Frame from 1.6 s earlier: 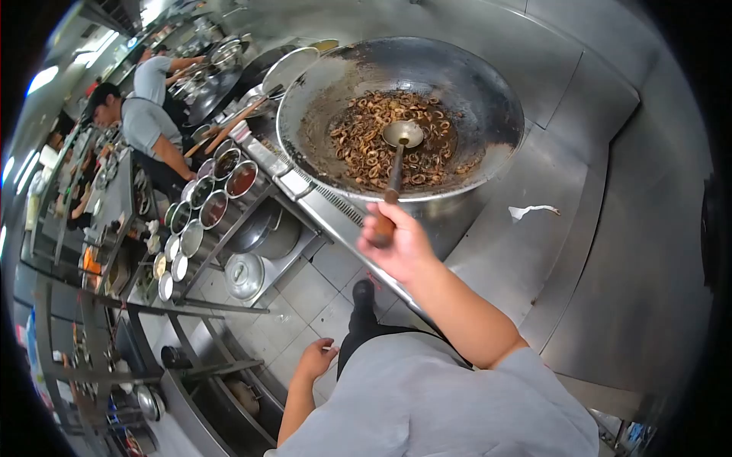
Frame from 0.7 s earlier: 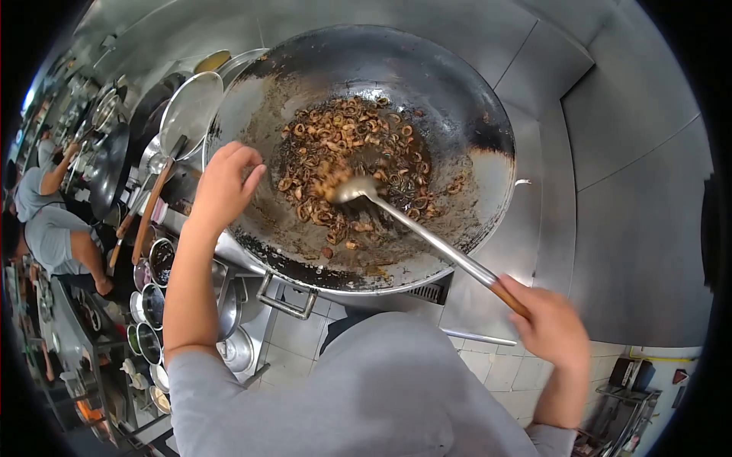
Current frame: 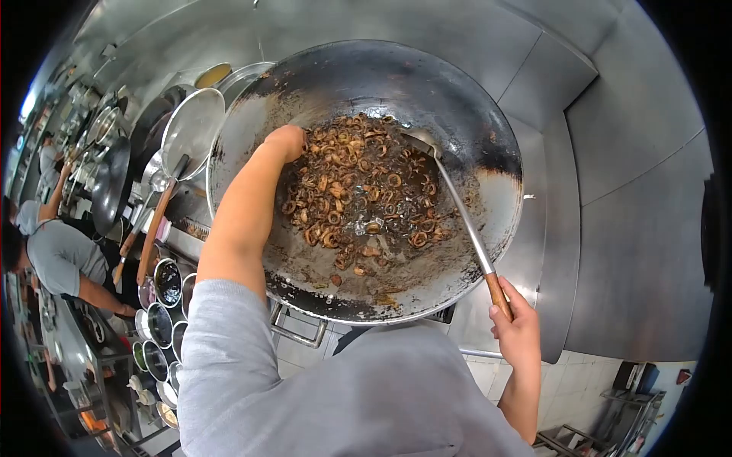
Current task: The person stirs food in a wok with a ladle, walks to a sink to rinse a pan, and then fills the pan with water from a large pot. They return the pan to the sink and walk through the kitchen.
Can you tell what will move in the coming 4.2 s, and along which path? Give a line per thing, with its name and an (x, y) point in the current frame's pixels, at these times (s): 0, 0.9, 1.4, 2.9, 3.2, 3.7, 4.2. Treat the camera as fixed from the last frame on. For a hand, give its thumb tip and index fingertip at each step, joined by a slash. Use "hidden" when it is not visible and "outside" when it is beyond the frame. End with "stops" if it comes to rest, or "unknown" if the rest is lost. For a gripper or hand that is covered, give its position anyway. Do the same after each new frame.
long steel ladle with wooden handle: (465, 215) (458, 212) (458, 207) (439, 224) stops
left hand: (301, 144)/(297, 144) (317, 141)/(312, 140) (322, 140)/(318, 139) (299, 229)/(290, 225) (290, 234)/(288, 230) (326, 220)/(332, 215) (316, 218)/(318, 214)
right hand: (493, 307)/(502, 277) (482, 302)/(492, 274) (482, 304)/(494, 273) (509, 339)/(518, 311) (510, 341)/(523, 312) (500, 334)/(515, 308) (515, 338)/(536, 314)

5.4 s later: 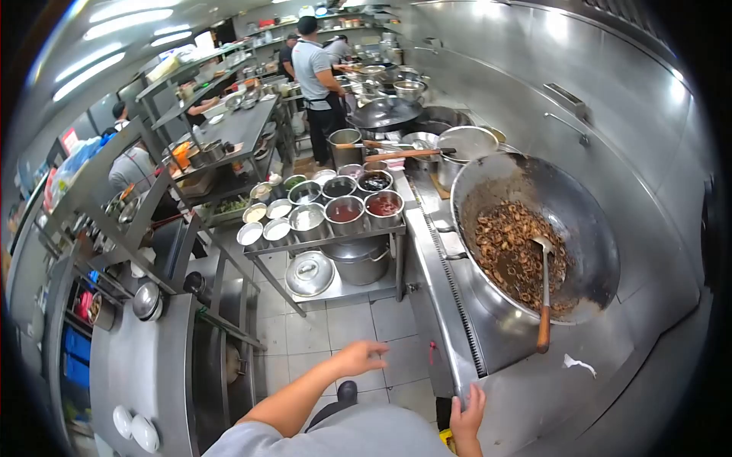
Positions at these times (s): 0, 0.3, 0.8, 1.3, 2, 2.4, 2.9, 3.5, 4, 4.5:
left hand: (385, 362)/(387, 347) (298, 398)/(292, 392) (285, 390)/(282, 388) (273, 372)/(269, 371) (278, 380)/(281, 380) (292, 367)/(294, 367) (391, 435)/(390, 431) outside unknown
right hand: (455, 399)/(472, 383) (422, 397)/(435, 377) (386, 382)/(395, 364) (397, 396)/(402, 385) (392, 418)/(409, 415) outside outside outside outside unknown

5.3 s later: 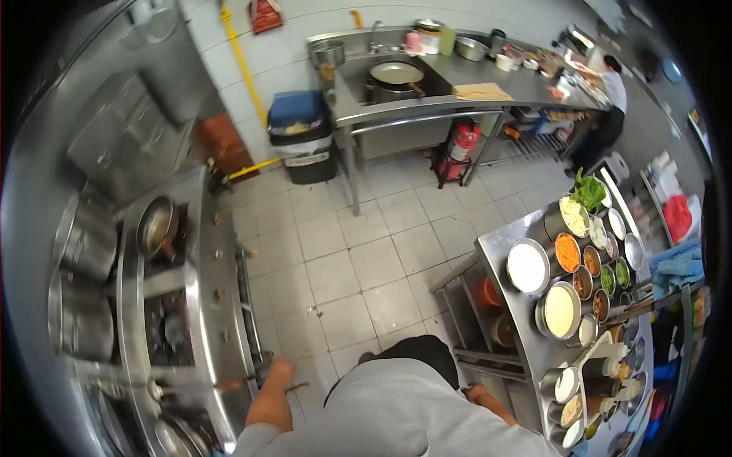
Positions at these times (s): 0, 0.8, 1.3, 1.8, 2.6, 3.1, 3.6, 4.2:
frying pan with wooden handle: (397, 74) (397, 74) (397, 74) (397, 74) (397, 62) (368, 54) (268, 85) (130, 159)
left hand: (294, 367)/(289, 361) (300, 158)/(277, 159) (368, 76)/(362, 69) (374, 72)/(375, 75) (424, 66)/(422, 69) (402, 56)/(402, 59) (316, 72)/(319, 76) (162, 131)/(166, 133)
right hand: (458, 388)/(467, 382) (399, 139)/(400, 143) (408, 57)/(409, 60) (387, 66)/(388, 61) (416, 71)/(424, 72) (396, 60)/(405, 61) (313, 77)/(323, 74) (160, 135)/(166, 126)

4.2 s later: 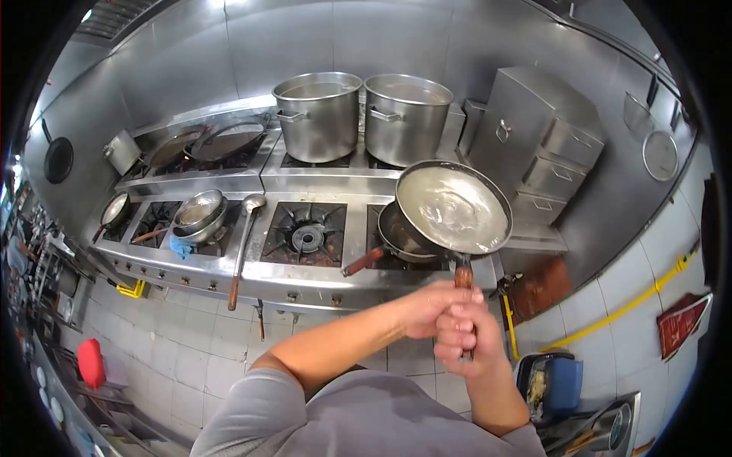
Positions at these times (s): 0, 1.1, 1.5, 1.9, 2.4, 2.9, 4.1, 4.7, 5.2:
frying pan with wooden handle: (453, 210) (327, 56) (325, 59) (325, 57) (334, 45) (490, 169) hidden outside outside
left hand: (476, 292)/(477, 296) (321, 62)/(327, 63) (316, 67)/(321, 69) (320, 73)/(324, 73) (333, 72)/(335, 76) (427, 242)/(428, 241) unknown
right hand: (455, 301)/(469, 314) (306, 63)/(310, 63) (303, 72)/(308, 70) (303, 79)/(308, 77) (321, 86)/(325, 87) (399, 242)/(393, 252) outside/(250, 444) (325, 445)/(317, 431) outside/(307, 450)

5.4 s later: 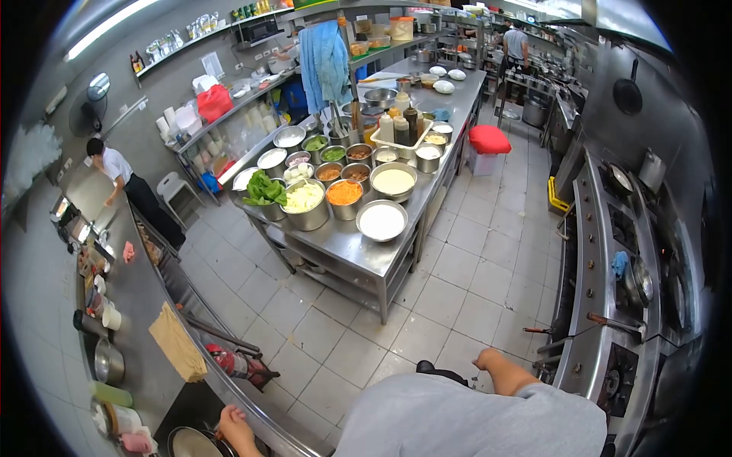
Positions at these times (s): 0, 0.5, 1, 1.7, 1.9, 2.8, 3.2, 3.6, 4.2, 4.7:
left hand: (233, 409)/(237, 407) (310, 367)/(311, 364) (358, 409)/(350, 410) (356, 400)/(351, 403) (355, 402)/(351, 406) (280, 397)/(278, 396) (269, 420)/(267, 420) (233, 448)/(228, 447) outside outside
right hand: (470, 360)/(482, 357) (487, 356)/(496, 357) (486, 361)/(495, 362) (487, 366)/(495, 367) (489, 367)/(499, 369) (474, 362)/(483, 359) (436, 353)/(445, 348) (427, 353)/(436, 347) (377, 336)/(383, 332) (205, 349)/(204, 347)

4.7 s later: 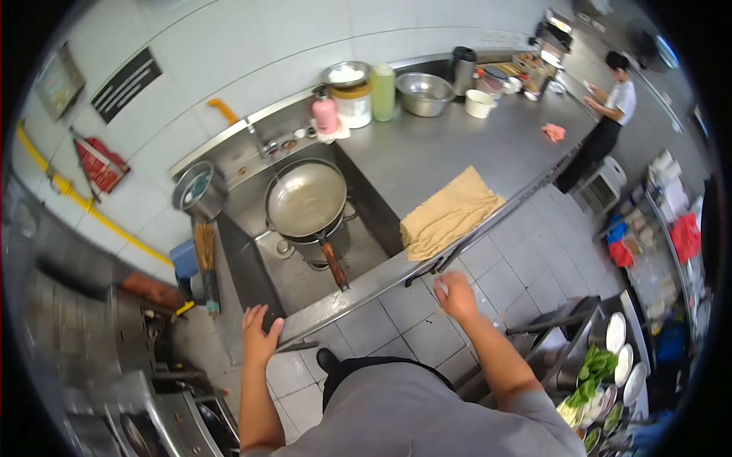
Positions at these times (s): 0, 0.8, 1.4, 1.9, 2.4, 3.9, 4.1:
left hand: (279, 321)/(266, 306) (272, 319)/(262, 316) (270, 318)/(266, 324) stops
right hand: (435, 283)/(439, 280) (375, 260)/(383, 261) stops

